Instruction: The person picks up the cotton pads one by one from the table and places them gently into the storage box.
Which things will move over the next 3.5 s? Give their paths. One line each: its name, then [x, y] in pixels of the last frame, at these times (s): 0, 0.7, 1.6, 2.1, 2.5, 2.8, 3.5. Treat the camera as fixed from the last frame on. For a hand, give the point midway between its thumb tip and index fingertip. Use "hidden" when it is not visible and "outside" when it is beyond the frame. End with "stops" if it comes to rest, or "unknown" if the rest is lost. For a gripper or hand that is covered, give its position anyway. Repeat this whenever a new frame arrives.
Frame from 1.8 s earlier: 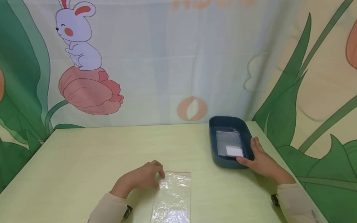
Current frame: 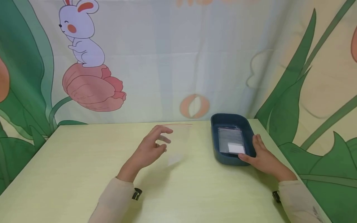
clear zip bag with white cotton pad: [175, 146] [193, 135] [225, 129] [232, 134] [233, 137] stops
left hand: [169, 137] [188, 121] [219, 112] [227, 117] [226, 121] [224, 119] [223, 118]

